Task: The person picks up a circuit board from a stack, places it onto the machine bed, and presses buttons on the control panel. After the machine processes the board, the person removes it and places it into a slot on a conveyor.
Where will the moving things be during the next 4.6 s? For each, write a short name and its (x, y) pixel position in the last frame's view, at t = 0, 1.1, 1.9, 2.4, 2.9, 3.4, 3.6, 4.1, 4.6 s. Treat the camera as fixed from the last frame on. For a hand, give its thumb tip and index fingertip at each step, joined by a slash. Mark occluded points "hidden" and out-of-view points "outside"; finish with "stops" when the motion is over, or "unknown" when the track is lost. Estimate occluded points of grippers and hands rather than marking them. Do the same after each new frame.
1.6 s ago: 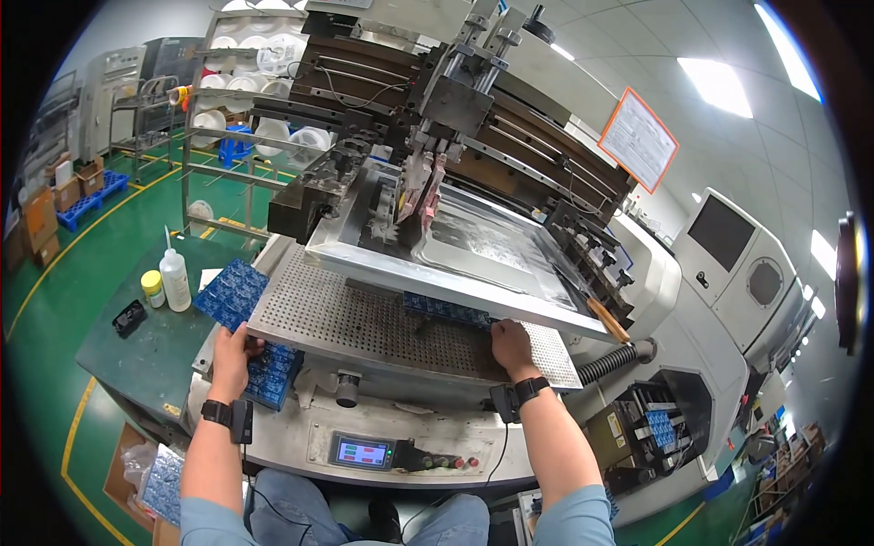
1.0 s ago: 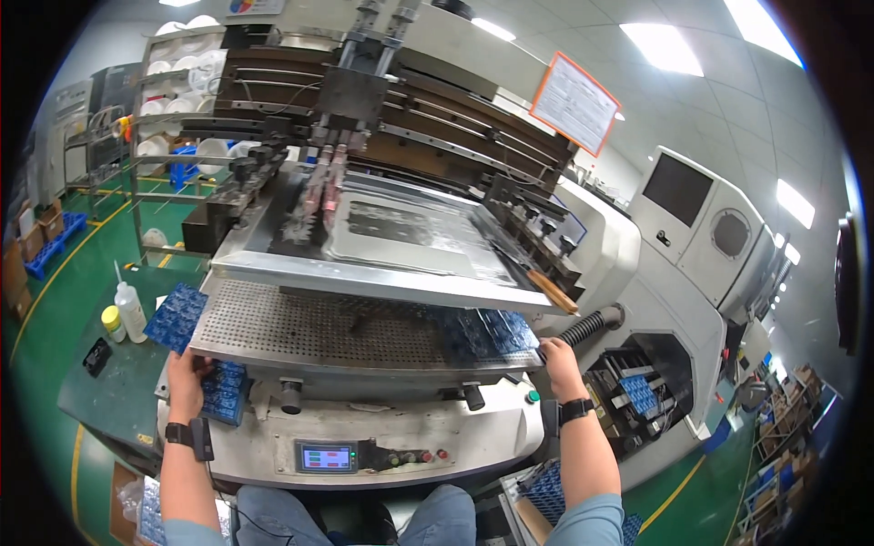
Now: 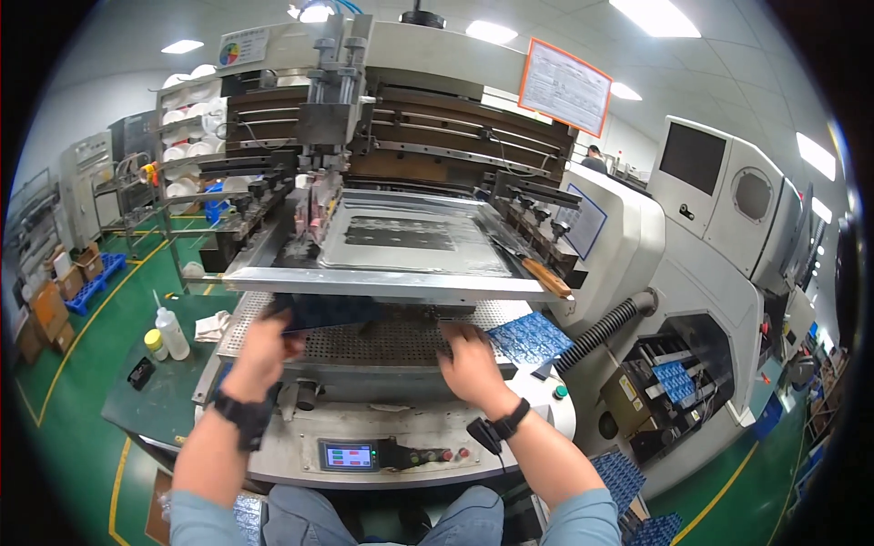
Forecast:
blue circuit board: (529, 339) (529, 339) (529, 339) (529, 339) (529, 339) (529, 339) (529, 339) (529, 339) (586, 305)
blue circuit board: (322, 310) (391, 314) (394, 314) (388, 311) (388, 311) hidden hidden hidden hidden
left hand: (287, 309)/(294, 308) (350, 316)/(347, 314) (377, 336)/(366, 314) (339, 336)/(330, 313) (215, 368)/(208, 357) (259, 379)/(238, 349) (244, 371)/(224, 335) (239, 358)/(215, 323) (240, 353)/(214, 325)
right hand: (442, 353)/(444, 329) (430, 332)/(435, 313) (430, 333)/(435, 314) (424, 357)/(429, 333) (546, 403)/(568, 383) (551, 396)/(578, 383) (549, 395)/(579, 382) (573, 334)/(561, 334) (581, 335)/(578, 341)

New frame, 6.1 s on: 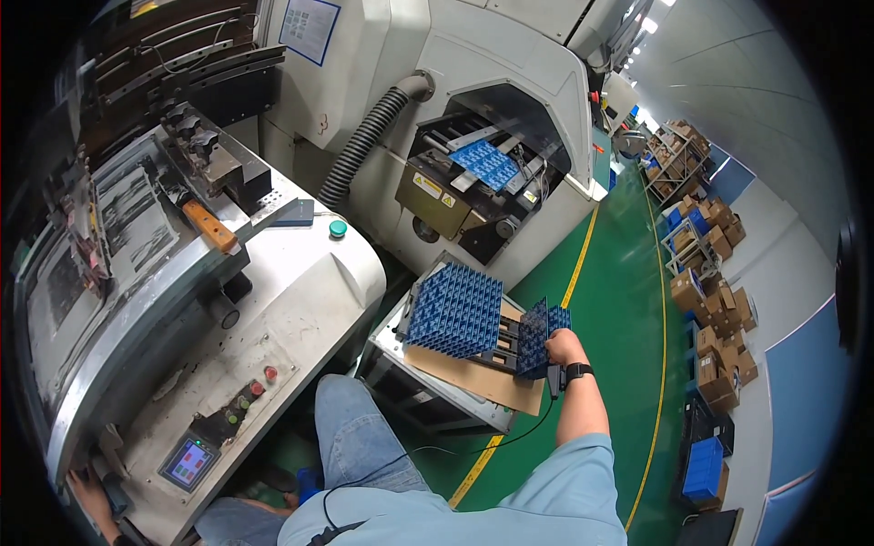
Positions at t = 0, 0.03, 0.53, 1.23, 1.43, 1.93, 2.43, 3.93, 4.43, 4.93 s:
blue circuit board: hidden hidden hidden hidden hidden hidden hidden (145, 293) (173, 274) (272, 235)
blue circuit board: (119, 477) (119, 477) (119, 477) (119, 477) (119, 477) (119, 477) (106, 480) (85, 437) (84, 439) (77, 471)
left hand: (84, 475)/(76, 460) (84, 475)/(76, 460) (84, 470)/(73, 461) (87, 464)/(71, 451) (96, 470)/(78, 465) (98, 477)/(78, 482) (100, 511)/(92, 516) (109, 464)/(111, 466) (108, 464)/(109, 465) (93, 491)/(94, 488)
right hand: (549, 344)/(549, 346) (549, 344)/(549, 347) (550, 347)/(550, 351) (484, 319)/(486, 317) (370, 385)/(371, 375) (325, 432)/(319, 418) outside (177, 264)/(185, 255) (216, 235)/(221, 239) (324, 213)/(331, 221)

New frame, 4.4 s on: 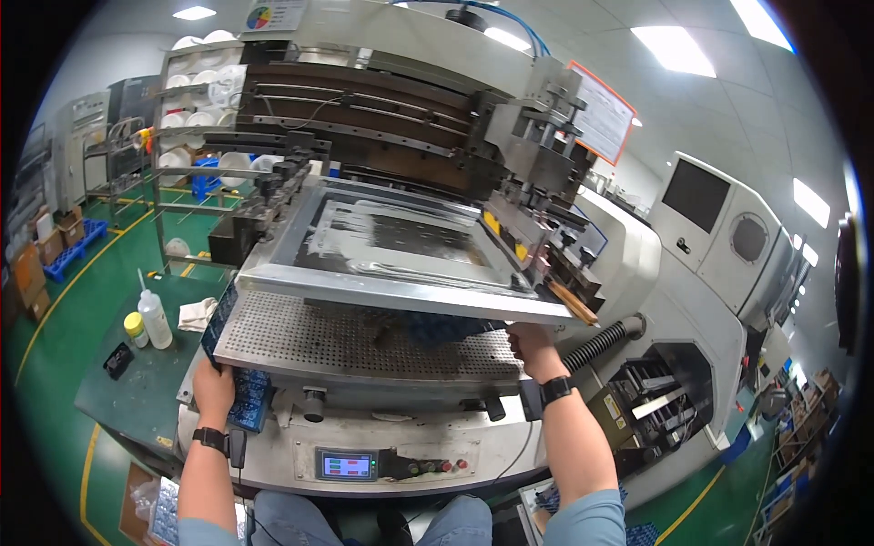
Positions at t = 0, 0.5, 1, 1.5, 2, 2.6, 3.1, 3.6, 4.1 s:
blue circuit board: (455, 326) (526, 362) (537, 356) stops
blue circuit board: (218, 324) (178, 319) (237, 313) (403, 313) (403, 319) (404, 322) (407, 323) stops
left hand: (224, 359)/(220, 361) (174, 343)/(175, 344) (195, 321)/(202, 309) (364, 296)/(362, 281) (368, 324)/(360, 316) (371, 328)/(360, 316) (374, 329)/(364, 318) (390, 342)/(380, 315) (395, 344)/(383, 319)
right hand: (509, 327)/(510, 333) (570, 368)/(574, 376) (527, 372)/(530, 356) (442, 339)/(453, 314) (443, 341)/(450, 319) stops

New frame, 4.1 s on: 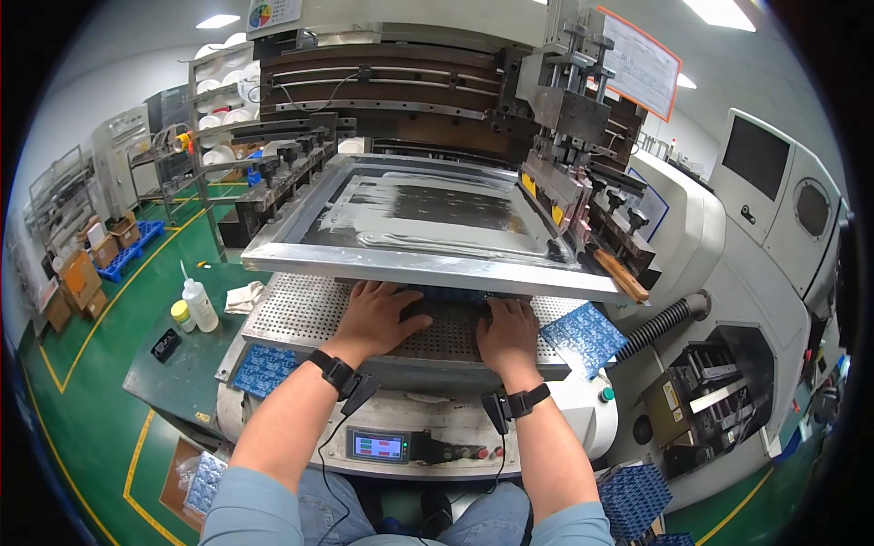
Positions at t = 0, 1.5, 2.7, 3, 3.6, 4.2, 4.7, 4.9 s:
blue circuit board: (584, 339) (584, 339) (727, 408) (757, 480) outside stops
left hand: (427, 320)/(417, 294) (285, 344)/(261, 305) (256, 334)/(249, 306) (236, 316)/(233, 296) (227, 312)/(224, 297) (228, 308)/(225, 294) (236, 311)/(232, 296) (230, 308)/(225, 295)
right hand: (486, 319)/(493, 298) (586, 411)/(613, 396) (740, 439)/(733, 446) (757, 505)/(752, 512) outside stops

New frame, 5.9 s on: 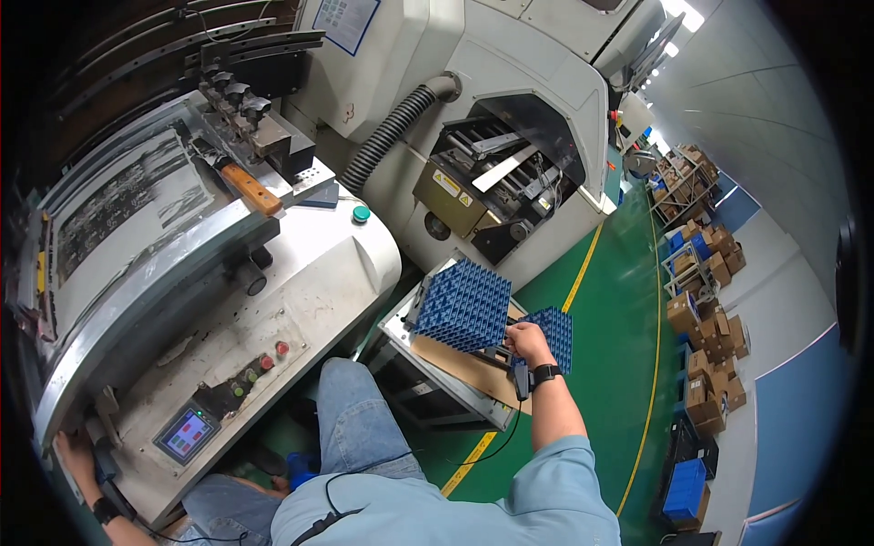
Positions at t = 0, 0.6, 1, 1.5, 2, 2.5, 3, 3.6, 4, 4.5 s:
blue circuit board: hidden hidden hidden hidden hidden (144, 281) (144, 281) (155, 265) (235, 235) (301, 208)
blue circuit board: hidden hidden (568, 249) (496, 181) (483, 190) (480, 200) stops
left hand: (74, 425)/(65, 423) (80, 427)/(62, 419) (83, 427)/(63, 421) (95, 427)/(69, 413) (118, 424)/(93, 412) (125, 422)/(99, 412) (130, 417)/(100, 408) (131, 415)/(99, 407) (131, 414)/(98, 407) (120, 421)/(93, 417)
right hand: (509, 328)/(507, 337) (509, 325)/(512, 328) (581, 271)/(581, 273) (508, 204)/(506, 208) (496, 209)/(491, 212) (477, 214)/(474, 213) (230, 239)/(232, 233) (198, 222)/(198, 211) (307, 199)/(309, 206) (360, 188)/(354, 195)

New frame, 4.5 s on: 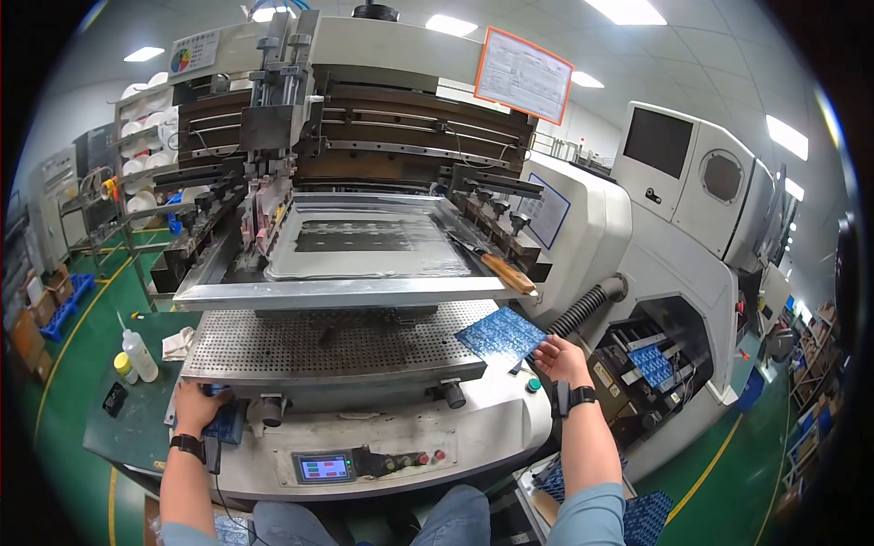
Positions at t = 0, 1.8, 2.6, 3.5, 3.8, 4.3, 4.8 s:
blue circuit board: (210, 408) (338, 316) (348, 318) (349, 318) stops
left hand: (227, 399)/(202, 373) (280, 307)/(281, 301) (307, 319)/(304, 311) (306, 320)/(304, 313) (311, 321)/(309, 311) (320, 329)/(326, 320) (315, 334)/(321, 320)
right hand: (553, 335)/(546, 340) (404, 330)/(411, 304) (396, 335)/(397, 315) (398, 336)/(397, 316) (397, 336)/(396, 316) (398, 336)/(397, 315) (390, 335)/(397, 312)

